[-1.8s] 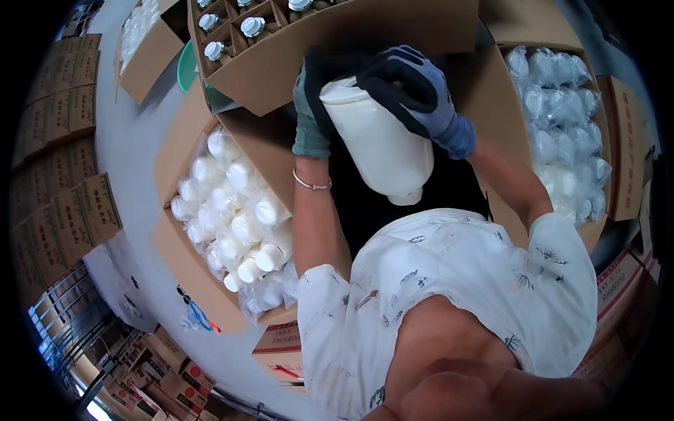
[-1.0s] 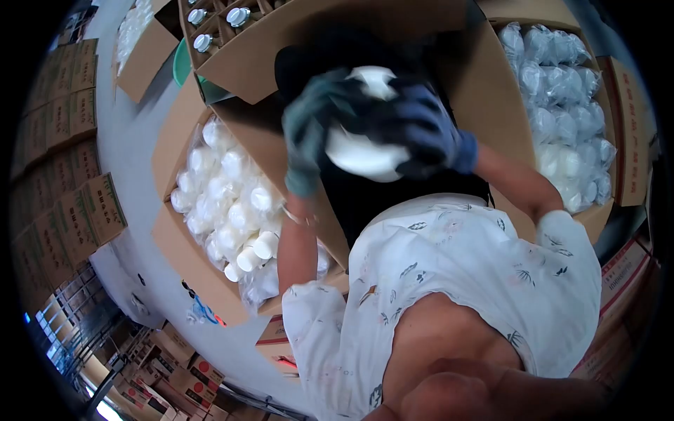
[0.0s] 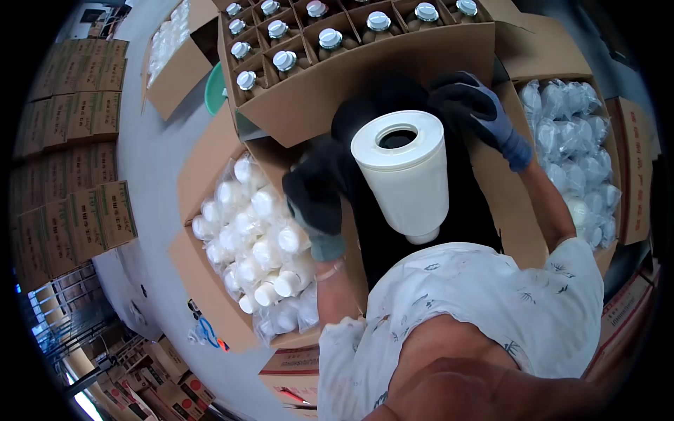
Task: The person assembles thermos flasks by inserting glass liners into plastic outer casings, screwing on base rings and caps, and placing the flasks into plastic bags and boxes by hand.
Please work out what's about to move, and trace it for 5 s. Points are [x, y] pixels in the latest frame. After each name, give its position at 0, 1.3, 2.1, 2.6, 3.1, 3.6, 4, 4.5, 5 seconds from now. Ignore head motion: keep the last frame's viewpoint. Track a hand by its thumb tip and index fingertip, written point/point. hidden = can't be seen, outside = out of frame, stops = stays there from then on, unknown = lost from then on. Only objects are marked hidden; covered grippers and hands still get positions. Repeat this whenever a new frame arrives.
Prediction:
cream plastic flask casing: [406, 184] [406, 184] [406, 184] [406, 184] [387, 226] [346, 183] [330, 180] [325, 186] [332, 190]
cream base ring: [397, 139] [345, 32] [343, 18] stops
cream cup cap: [422, 236] [422, 236] [422, 236] [422, 236] [460, 225] [447, 232] [431, 222] stops
silver glass liner: [464, 13] [464, 13] outside [339, 50] [356, 125] [364, 166] [330, 141] [328, 130] [342, 171]
left hand: [301, 176]/[328, 151] [370, 83]/[357, 56] [371, 70]/[368, 53] [320, 64]/[272, 27] [338, 227]/[327, 208] [347, 213]/[324, 190] [334, 197]/[315, 179] [347, 200]/[326, 183] [345, 200]/[325, 183]
right hand: [449, 121]/[435, 101] [346, 18]/[344, 11] outside [416, 79]/[402, 62] [456, 250]/[461, 189] [427, 213]/[412, 143] [346, 185]/[307, 113] [319, 174]/[301, 109] [381, 217]/[369, 147]

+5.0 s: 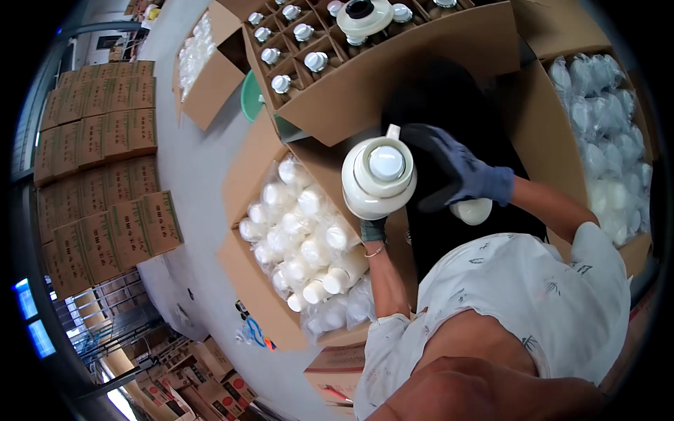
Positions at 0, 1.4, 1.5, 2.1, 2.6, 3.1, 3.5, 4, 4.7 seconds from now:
cream plastic flask casing: [377, 184] [368, 157] [359, 141] [451, 184] [452, 196] [439, 158] [458, 174] stops
cream base ring: [364, 15] [364, 15] [364, 15] [364, 15] [364, 15] [362, 19] [346, 40] [367, 45] [445, 149]
cream cup cap: [472, 209] [443, 104] [429, 96] hidden hidden hidden [472, 222] [472, 222] hidden
silver glass liner: [385, 164] hidden hidden [453, 148] [450, 150] [447, 152] [445, 148] [445, 148] hidden
left hand: [390, 194]/[370, 177] [357, 191]/[331, 175] [336, 182]/[315, 167] [450, 158]/[460, 144] [434, 172]/[446, 167] [448, 159]/[450, 131] [381, 71]/[353, 45] [357, 76]/[367, 63] [446, 178]/[454, 126]
right hand: [426, 206]/[408, 135] [440, 77]/[423, 69] [443, 94]/[424, 57] [469, 138]/[435, 121] [449, 165]/[423, 146] [361, 15]/[330, 8] [370, 26]/[350, 15] [404, 63]/[383, 28] [434, 110]/[423, 100]

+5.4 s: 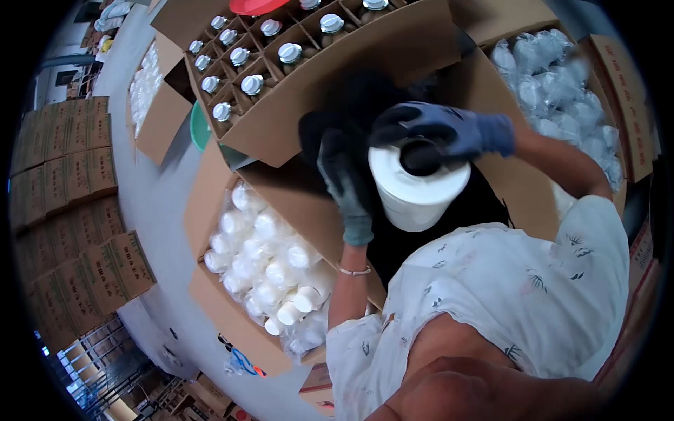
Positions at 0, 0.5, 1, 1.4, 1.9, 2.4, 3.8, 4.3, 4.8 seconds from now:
cream plastic flask casing: [416, 198] [448, 210] [443, 172] [419, 123] [373, 119] [316, 127] [314, 173] [334, 167] [329, 166]
cream base ring: [419, 165] [479, 179] hidden hidden hidden hidden [305, 136] [344, 126] hidden
cream cup cap: hidden [395, 249] [378, 224] [320, 187] [278, 185] hidden hidden hidden hidden
metal T-shaped key: outside outside outside outside outside outside [279, 133] [299, 93] [285, 5]
left hand: [341, 158]/[332, 138] [409, 202]/[407, 190] [392, 167]/[391, 142] [381, 149]/[386, 121] [346, 133]/[358, 108] [262, 149]/[261, 131] [260, 176]/[269, 161] [268, 182]/[274, 175] [276, 183]/[277, 164]
right hand: [414, 165]/[379, 135] [484, 175]/[465, 147] [475, 104]/[442, 85] [458, 76]/[428, 56] [386, 49]/[368, 62] [302, 69]/[286, 62] [303, 114]/[260, 125] [308, 117]/[298, 100] [273, 9]/[276, 16]

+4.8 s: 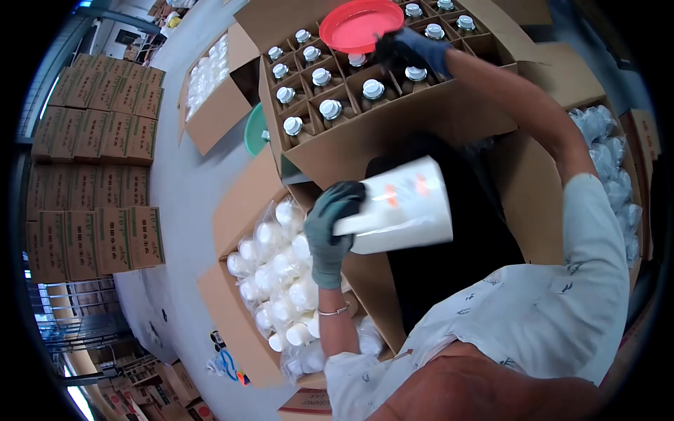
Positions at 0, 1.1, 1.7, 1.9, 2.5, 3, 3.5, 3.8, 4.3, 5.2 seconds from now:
cream plastic flask casing: [395, 208] [453, 248] [453, 248] [453, 248] [453, 248] [451, 246] [425, 261] [408, 229] [428, 161] [437, 162]
cream cup cap: hidden [436, 197] [436, 197] [436, 197] [436, 197] [433, 196] [376, 237] [362, 265] [357, 172] [354, 168]
metal T-shaped key: [380, 41] hidden [369, 15] stops
clear plastic bag: hidden [300, 257] [352, 112] [372, 118] [444, 179] [441, 245] [423, 263] [428, 233] [456, 173] [468, 176]
cardboard box of bagged flasks: [595, 184] [595, 184] [595, 184] [595, 184] [595, 184] [595, 184] [595, 184] [595, 184] [595, 184] [592, 202]
left hand: [353, 213]/[359, 197] [265, 239]/[267, 235] [356, 146]/[342, 133] [337, 166]/[347, 152] [444, 293]/[449, 275] [412, 302]/[409, 282] [393, 282]/[394, 272] [418, 279]/[420, 266] [448, 227]/[448, 221] [449, 214]/[449, 201]
right hand: [373, 43]/[372, 50] [361, 199]/[344, 181] [364, 90]/[342, 69] [406, 117]/[397, 83] [490, 242]/[488, 230] [502, 290]/[498, 279] [496, 282]/[492, 272] [489, 201]/[477, 198] [529, 205]/[521, 203] [555, 227]/[567, 223]

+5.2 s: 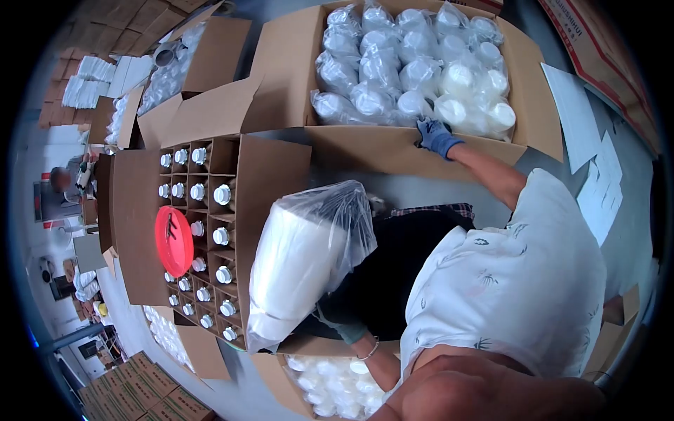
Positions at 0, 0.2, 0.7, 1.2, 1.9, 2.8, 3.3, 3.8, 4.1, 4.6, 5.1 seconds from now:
cream plastic flask casing: [295, 263] [262, 269] [231, 249] [252, 174] [325, 152] [404, 90] hidden hidden hidden hidden hidden
cream cup cap: [270, 328] [258, 316] [228, 279] [198, 236] [252, 193] hidden hidden hidden hidden hidden hidden
clear plastic bag: [310, 255] [265, 261] [241, 233] [276, 160] [345, 139] [427, 85] hidden hidden hidden hidden hidden
cardboard box of bagged flasks: [413, 79] [412, 78] [391, 100] stops
lavender plastic flask casing: [487, 57] [487, 57] [487, 57] [487, 57] [481, 88] [507, 60] [504, 52] [347, 311] [337, 304] [337, 304] [319, 317]
lavender base ring: hidden hidden hidden hidden hidden hidden hidden [304, 321] [279, 339] [279, 339] [257, 335]
left hand: [329, 291]/[323, 279] [300, 289]/[295, 273] [283, 259]/[268, 255] [286, 213]/[284, 210] [336, 189]/[336, 190] [424, 120]/[427, 119] [461, 106]/[462, 101] [286, 312]/[291, 296] [293, 349]/[289, 333] [288, 348]/[280, 333] [289, 339]/[273, 317]
right hand: [417, 145]/[419, 125] [414, 142]/[419, 131] [368, 170]/[375, 162] [440, 162]/[444, 140] [464, 86]/[465, 87] [527, 76]/[528, 71] [523, 103]/[518, 88] [320, 298]/[296, 288] [300, 273]/[290, 268] [299, 282]/[281, 276] [309, 312]/[272, 299]

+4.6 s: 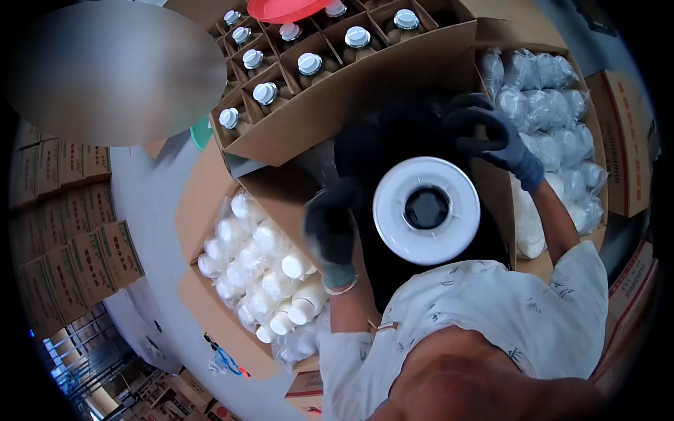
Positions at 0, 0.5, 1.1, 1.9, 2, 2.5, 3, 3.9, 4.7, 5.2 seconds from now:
silver glass liner: [404, 25] [404, 25] [404, 25] [404, 25] [404, 25] [404, 25] [404, 25] [406, 23] [354, 115] hidden
lavender plastic flask casing: [427, 216] [415, 212] [409, 218] [398, 217] [398, 217] [378, 203] [379, 173] [435, 210] [435, 233] [396, 261]
lavender base ring: [427, 208] [405, 167] [376, 165] [268, 69] [245, 51] stops
left hand: [334, 204]/[333, 177] [372, 202]/[365, 158] [375, 206]/[372, 145] [260, 101]/[280, 85] [276, 109]/[294, 90] [309, 218]/[296, 196] [316, 210]/[314, 197] [378, 194]/[399, 186] [309, 111]/[293, 83] [366, 259]/[340, 234]
right hand: [462, 169]/[446, 141] [439, 203]/[418, 147] [424, 183]/[406, 161] [367, 86]/[355, 64] [390, 106]/[377, 83] [476, 129]/[464, 102] [471, 169]/[458, 113] [417, 27]/[406, 4] [449, 170]/[436, 121] [447, 298]/[438, 241]

